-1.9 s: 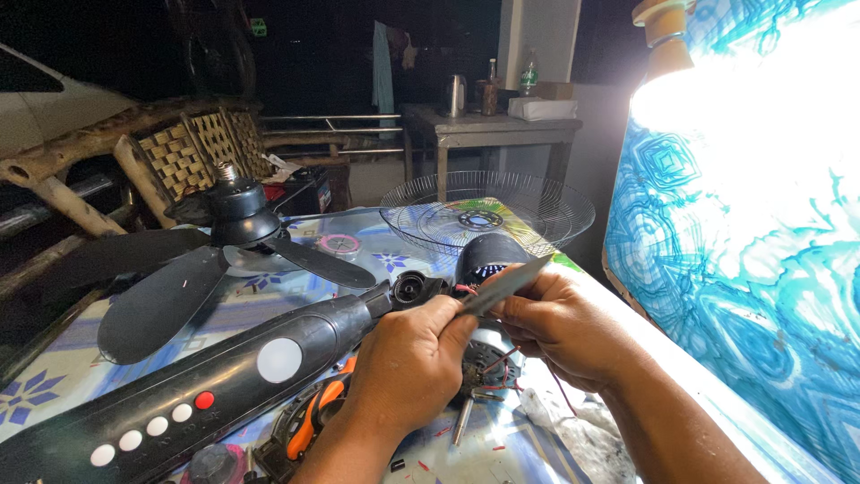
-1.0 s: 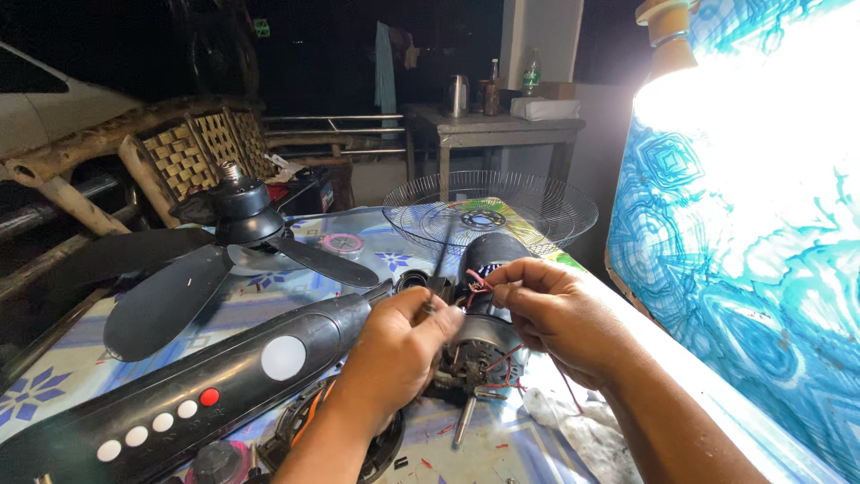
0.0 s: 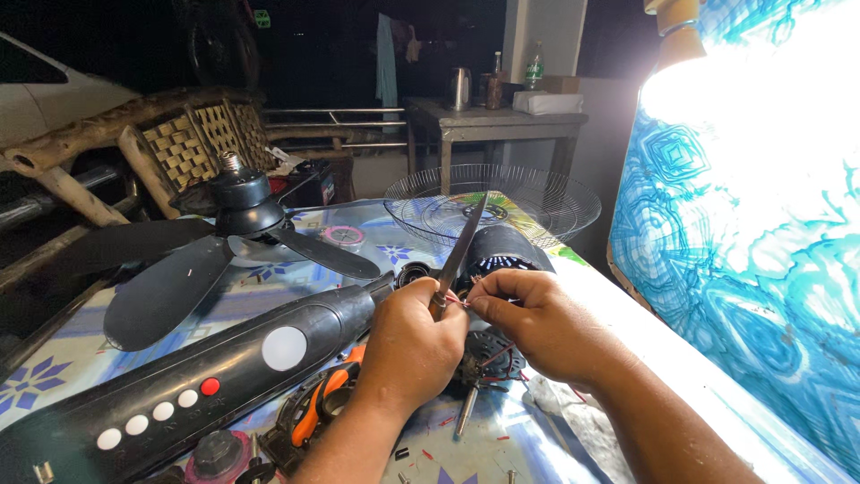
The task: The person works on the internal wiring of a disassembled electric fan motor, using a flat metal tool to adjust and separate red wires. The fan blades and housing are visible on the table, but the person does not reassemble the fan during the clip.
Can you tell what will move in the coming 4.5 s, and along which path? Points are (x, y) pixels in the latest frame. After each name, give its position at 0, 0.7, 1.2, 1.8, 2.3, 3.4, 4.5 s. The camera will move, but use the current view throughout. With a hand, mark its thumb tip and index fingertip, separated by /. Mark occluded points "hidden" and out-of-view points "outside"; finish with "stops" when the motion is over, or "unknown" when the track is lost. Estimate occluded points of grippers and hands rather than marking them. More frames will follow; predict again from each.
steel knife: (451, 266) (443, 258) (452, 262) (445, 259) (442, 256) (425, 253) (419, 251)
left hand: (456, 302)/(451, 311) (450, 293)/(450, 311) (452, 294)/(448, 299) (446, 295)/(442, 300) (439, 291)/(439, 302) (459, 295)/(462, 300) (459, 284)/(464, 285)
right hand: (471, 302)/(469, 313) (473, 297)/(473, 312) (475, 306)/(474, 318) (474, 309)/(484, 319) (474, 311)/(475, 316) (489, 297)/(487, 294) (484, 295)/(478, 292)

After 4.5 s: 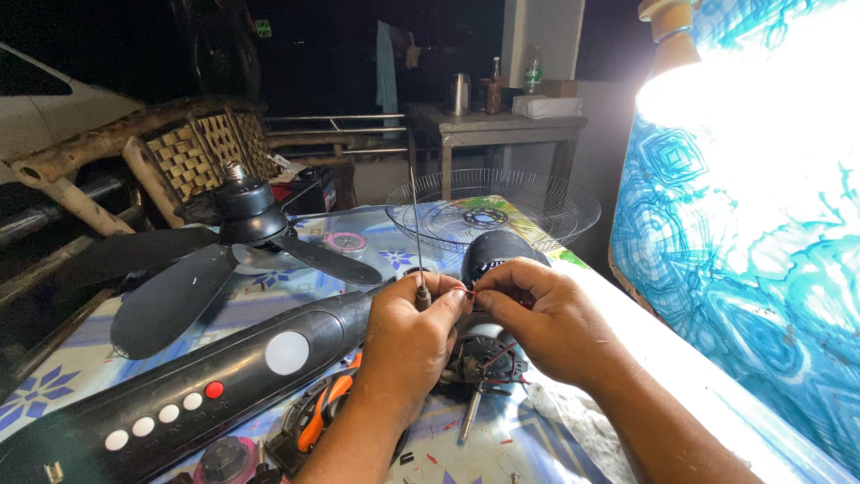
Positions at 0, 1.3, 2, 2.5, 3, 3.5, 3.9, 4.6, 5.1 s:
steel knife: (421, 259) (431, 260) (464, 271) (476, 277) (462, 269) (473, 278) (485, 280) (425, 261) (441, 267)
thin red wire: (473, 293) (471, 293) (470, 299) (471, 308) (481, 300) (479, 305) (475, 305) (504, 289) (567, 290)
left hand: (460, 291)/(465, 293) (458, 294)/(463, 298) (463, 302)/(456, 306) (460, 310)/(455, 305) (463, 311)/(460, 310) (472, 310)/(469, 315) (470, 315)/(457, 317) (445, 290)/(441, 297) (459, 300)/(459, 303)
right hand: (485, 302)/(480, 299) (483, 300)/(478, 298) (479, 304)/(478, 304) (478, 314)/(474, 311) (493, 310)/(494, 316) (488, 306)/(482, 302) (481, 306)/(468, 301) (504, 282)/(493, 268) (558, 236)/(544, 223)

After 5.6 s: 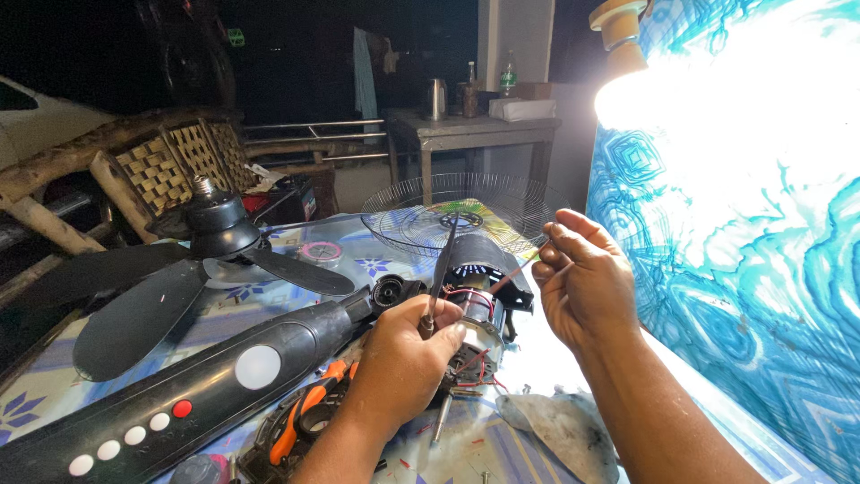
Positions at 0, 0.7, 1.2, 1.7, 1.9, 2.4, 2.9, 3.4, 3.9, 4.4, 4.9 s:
steel knife: (437, 282) (416, 283) (421, 287) (465, 295) stops
thin red wire: (525, 263) (499, 304) (444, 301) (487, 319) stops
left hand: (462, 326)/(459, 321) (442, 306)/(446, 319) (445, 315)/(443, 316) (454, 325)/(453, 314) (455, 325)/(453, 317) (451, 323)/(446, 323) (448, 321)/(443, 321) (448, 321)/(441, 326) (448, 320)/(435, 324) stops
right hand: (559, 228)/(562, 212) (523, 254)/(531, 232) (455, 311)/(445, 309) (461, 295)/(452, 305) (460, 300)/(449, 305) (461, 293)/(446, 303) (462, 295)/(447, 302) (462, 293)/(449, 303) (461, 295)/(447, 303) (468, 301)/(453, 305) (474, 303)/(458, 306)

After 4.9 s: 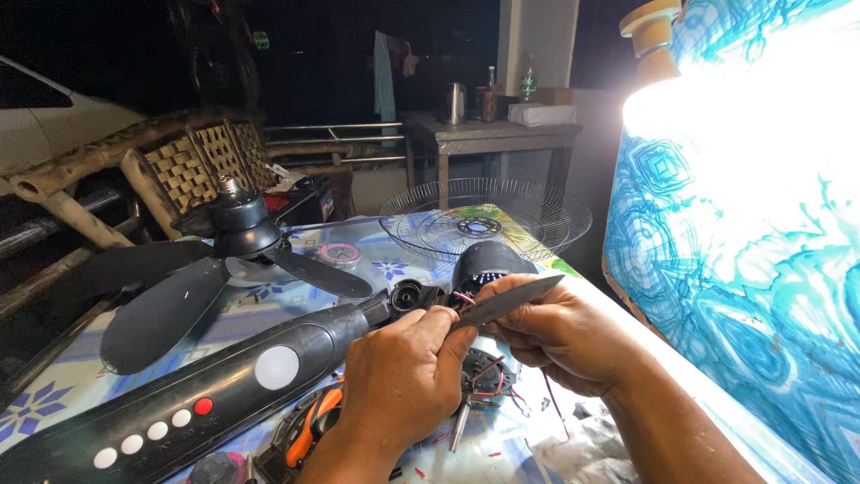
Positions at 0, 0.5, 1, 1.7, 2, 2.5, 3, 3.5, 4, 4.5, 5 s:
steel knife: (486, 309) (485, 301) (482, 313) (479, 305) (480, 305) (476, 313) (413, 277) (451, 281) (450, 276) (494, 302) (492, 303)
thin red wire: (508, 331) (496, 330) (497, 335) (498, 328) (496, 331) (496, 334) (493, 299) (491, 319) (480, 314) (510, 323) (506, 326)
left hand: (469, 332)/(457, 329) (473, 327)/(457, 337) (465, 334)/(449, 338) (461, 331)/(446, 334) (464, 328)/(449, 335) (457, 336)/(445, 340) (409, 295)/(402, 302) (461, 308)/(463, 320) (466, 302)/(465, 316) (483, 329)/(476, 340) (483, 328)/(481, 334)
right hand: (497, 312)/(480, 314) (480, 314)/(466, 307) (485, 318)/(467, 319) (483, 313)/(464, 300) (476, 316)/(460, 313) (481, 316)/(465, 317) (504, 300)/(489, 308) (488, 311)/(470, 313) (482, 322)/(467, 317) (492, 301)/(477, 303) (488, 304)/(472, 310)

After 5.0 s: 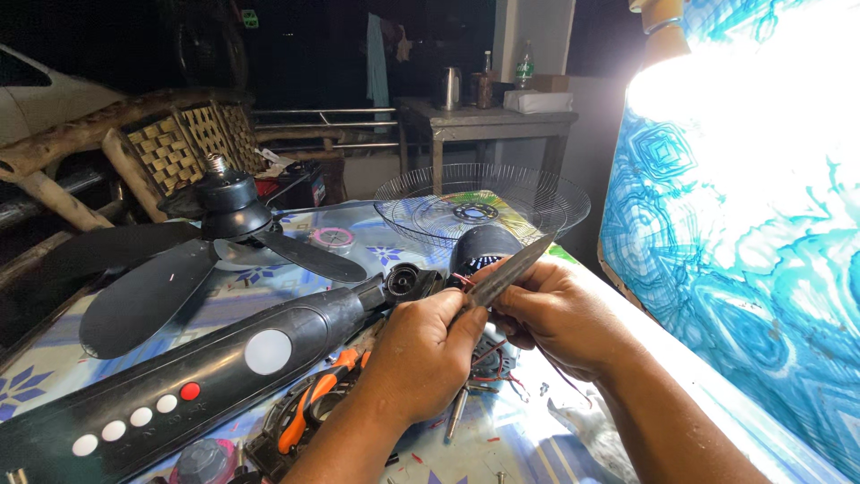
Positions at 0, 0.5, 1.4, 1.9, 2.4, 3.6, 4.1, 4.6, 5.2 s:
steel knife: (492, 285) (492, 284) (475, 279) (346, 245) (487, 287) (487, 289) (484, 279) (493, 288) (490, 288)
thin red wire: (505, 309) (505, 310) (502, 306) (517, 266) (504, 309) (506, 311) (509, 300) (509, 310) (509, 311)
left hand: (482, 311)/(480, 317) (481, 310)/(475, 320) (457, 303)/(449, 307) (359, 255)/(371, 283) (480, 314)/(466, 324) (469, 318)/(456, 322) (468, 309)/(458, 324) (483, 313)/(471, 325) (482, 313)/(471, 314)
right hand: (487, 286)/(470, 293) (486, 288)/(476, 298) (491, 287)/(476, 290) (526, 257)/(513, 259) (490, 286)/(479, 288) (491, 292)/(477, 291) (503, 281)/(488, 284) (497, 289)/(481, 291) (496, 289)/(480, 287)

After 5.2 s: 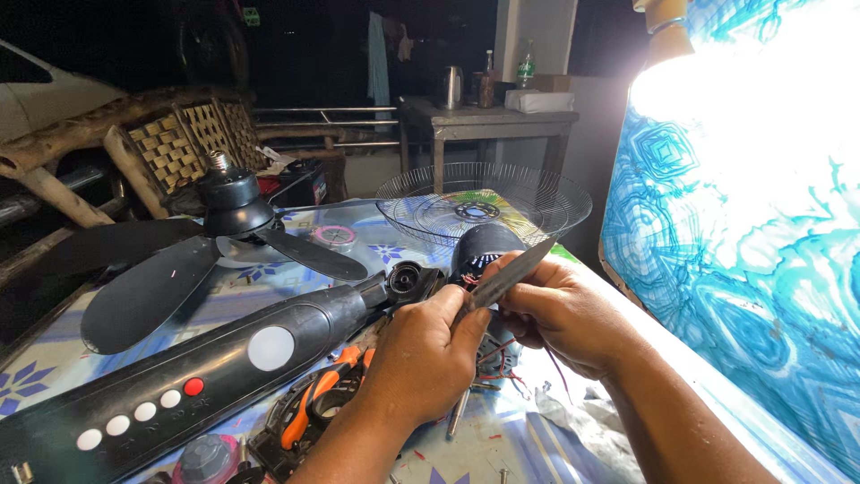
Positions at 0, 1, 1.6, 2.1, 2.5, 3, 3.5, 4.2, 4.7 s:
steel knife: (492, 288) (488, 290) (487, 292) (486, 288) (486, 292) (457, 277) (449, 258) (349, 252) (426, 276)
thin red wire: (511, 311) (505, 307) (501, 310) (496, 307) (494, 301) (484, 285) (475, 283) (450, 283) (503, 269)
left hand: (483, 312)/(472, 313) (477, 319)/(468, 282) (476, 321)/(469, 279) (470, 320)/(467, 271) (463, 323)/(466, 270) (457, 308)/(459, 292) (472, 296)/(469, 307) (379, 277)/(380, 285) (441, 317)/(441, 328)
right hand: (498, 288)/(482, 287) (492, 291)/(475, 292) (488, 296)/(478, 294) (484, 299)/(473, 297) (494, 308)/(495, 313) (496, 292)/(481, 293) (487, 292)/(473, 279) (503, 293)/(493, 285) (540, 251)/(538, 226)

